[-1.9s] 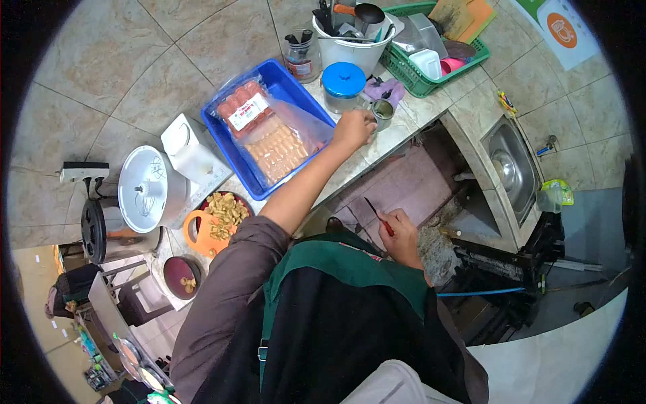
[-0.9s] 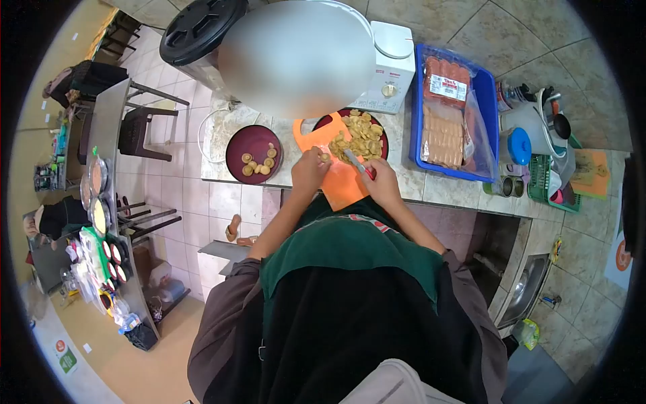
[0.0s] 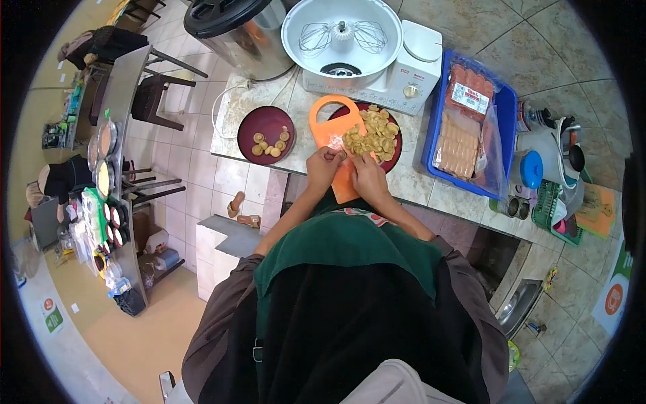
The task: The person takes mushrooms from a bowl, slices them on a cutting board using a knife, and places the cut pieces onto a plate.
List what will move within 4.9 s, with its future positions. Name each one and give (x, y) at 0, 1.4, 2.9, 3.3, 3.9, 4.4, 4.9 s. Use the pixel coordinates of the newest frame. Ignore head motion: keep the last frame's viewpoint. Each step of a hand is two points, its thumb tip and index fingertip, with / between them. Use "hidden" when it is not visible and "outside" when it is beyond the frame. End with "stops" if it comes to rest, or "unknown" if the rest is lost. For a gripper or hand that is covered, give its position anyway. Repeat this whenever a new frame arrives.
small knife with red handle: (349, 155) (345, 157) (350, 168) (347, 166) (364, 178) (357, 176) (355, 159)
left hand: (343, 154)/(338, 156) (342, 154)/(339, 155) (339, 156)/(337, 156) (337, 156)/(337, 155) (339, 144)/(337, 140) (288, 133)/(284, 130) (301, 141)/(297, 134)
right hand: (355, 171)/(355, 162) (351, 169)/(346, 160) (359, 182)/(355, 172) (354, 175)/(349, 166) (370, 189)/(368, 178) (362, 185)/(359, 175) (357, 167)/(357, 158)

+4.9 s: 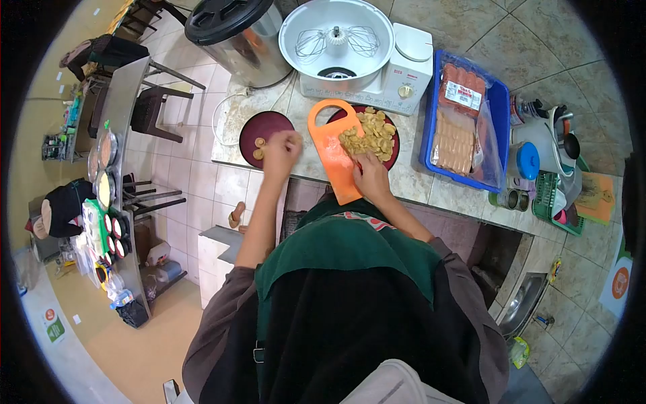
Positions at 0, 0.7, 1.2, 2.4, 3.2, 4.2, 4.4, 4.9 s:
small knife with red handle: (354, 160) (354, 169) (349, 169) (353, 173) (348, 171) (356, 165) (351, 167) (342, 166)
mushroom: (292, 144) (339, 162) (339, 163) (341, 164) (339, 164) hidden hidden hidden
mushroom: (281, 150) (281, 150) (281, 150) (281, 150) (281, 150) (281, 142) (281, 141) (333, 167)
left hand: (302, 144)/(297, 137) (343, 165)/(339, 158) (341, 161)/(338, 161) (340, 162)/(336, 163) (337, 164)/(335, 163) (280, 145)/(277, 141) (281, 139)/(276, 136) (341, 168)/(332, 163)
right hand: (357, 167)/(356, 158) (358, 176)/(356, 167) (356, 179)/(351, 170) (361, 187)/(356, 177) (353, 179)/(350, 171) (358, 169)/(356, 160) (358, 177)/(356, 168) (352, 174)/(350, 165)

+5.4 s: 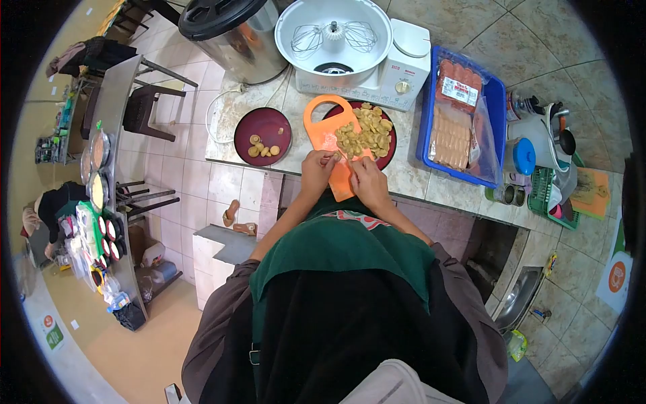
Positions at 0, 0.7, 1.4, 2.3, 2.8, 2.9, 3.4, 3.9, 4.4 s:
small knife with red handle: (349, 164) (354, 171) (354, 175) (346, 167) (348, 173) (352, 177) (340, 164) (351, 180) (350, 166)
left hand: (338, 158)/(333, 155) (338, 155)/(334, 157) (337, 156)/(332, 158) (333, 156)/(331, 156) (332, 158)/(330, 158) (332, 158)/(330, 158) (331, 159)/(330, 158) (332, 157)/(329, 155) (276, 151)/(270, 146)
right hand: (355, 174)/(352, 164) (359, 183)/(356, 173) (360, 186)/(357, 177) (354, 181)/(351, 171) (356, 185)/(353, 177) (359, 188)/(356, 181) (349, 174)/(345, 165) (360, 189)/(356, 182) (357, 175)/(354, 166)

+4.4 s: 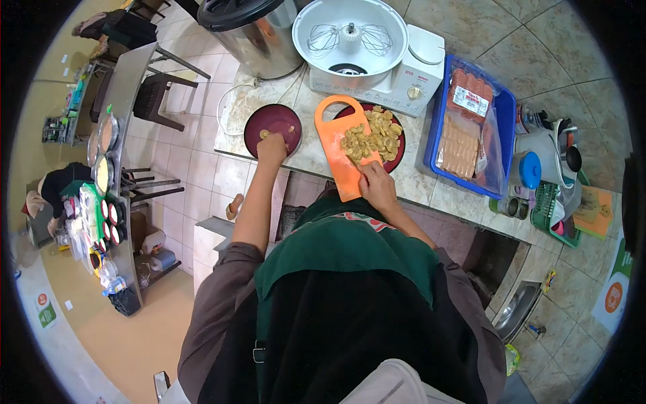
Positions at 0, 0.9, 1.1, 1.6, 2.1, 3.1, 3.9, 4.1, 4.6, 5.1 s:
mushroom: (280, 145) (352, 160) (351, 161) (351, 161) (351, 162) (348, 163) (347, 162) (347, 163) hidden hidden
left hand: (286, 147)/(280, 142) (356, 162)/(351, 157) (353, 162)/(349, 158) (353, 160)/(348, 160) (351, 161)/(347, 161) (350, 163)/(345, 163) (348, 163)/(345, 163) (349, 163)/(344, 163) (292, 134)/(285, 131) (291, 140)/(282, 137)
right hand: (364, 177)/(362, 168) (370, 177)/(369, 168) (371, 184)/(370, 174) (367, 181)/(365, 171) (371, 186)/(370, 179) (368, 187)/(366, 177) (361, 182)/(359, 173) (358, 179)/(355, 169) (357, 179)/(355, 170) (364, 179)/(363, 170)

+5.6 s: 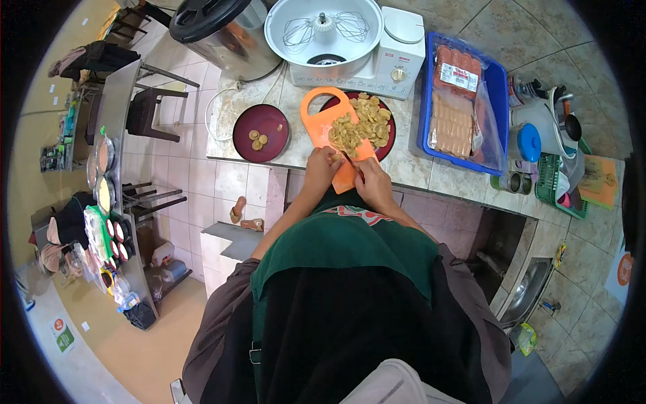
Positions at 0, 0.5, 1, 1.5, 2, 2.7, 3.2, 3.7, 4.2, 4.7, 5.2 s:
small knife with red handle: (353, 166) (349, 168) (347, 167) (363, 173) (394, 181) (474, 255) (450, 195) (354, 158) (345, 162) stops
left hand: (340, 161)/(333, 154) (340, 162)/(333, 154) (340, 161)/(333, 155) (327, 153)/(324, 143) (350, 161)/(349, 156) (522, 194)/(524, 187) (352, 160)/(352, 154) (332, 152)/(327, 151) stops
right hand: (359, 175)/(357, 165) (356, 177)/(353, 168) (352, 174)/(349, 165) (371, 182)/(367, 172) (395, 188)/(396, 177) (482, 254)/(481, 248) (449, 204)/(447, 197) (359, 165)/(357, 155) (353, 168)/(348, 159) (348, 164)/(342, 155) (351, 169)/(346, 160)

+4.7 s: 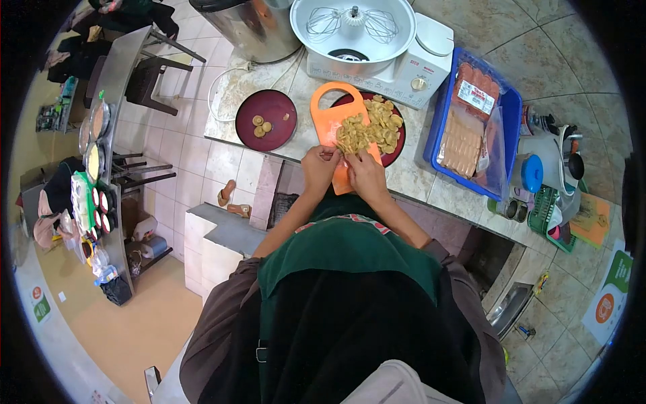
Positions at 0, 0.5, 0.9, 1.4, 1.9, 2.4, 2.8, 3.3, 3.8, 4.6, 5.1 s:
small knife with red handle: (347, 161) (349, 164) (343, 160) (349, 165) (355, 168) (350, 165) (350, 165) (381, 170) (376, 172) (360, 168) (365, 170)
mushroom: (266, 126) (266, 126) (266, 126) (266, 126) (266, 126) (266, 126) (266, 126) (266, 126) (294, 137) (343, 158) (345, 157)
left hand: (340, 151)/(334, 151) (338, 152)/(331, 151) (338, 152)/(332, 152) (335, 152)/(332, 153) (336, 154)/(330, 153) (336, 155)/(332, 154) (337, 157)/(330, 153) (326, 135)/(319, 120) (277, 117)/(271, 116) (345, 161)/(338, 155) (345, 162)/(339, 156)
right hand: (353, 167)/(349, 157) (356, 173)/(352, 162) (351, 168)/(346, 158) (355, 172)/(351, 163) (364, 180)/(359, 170) (356, 170)/(350, 162) (362, 178)/(358, 169) (384, 180)/(383, 168) (380, 181)/(378, 169) (366, 176)/(363, 166) (370, 181)/(369, 170)

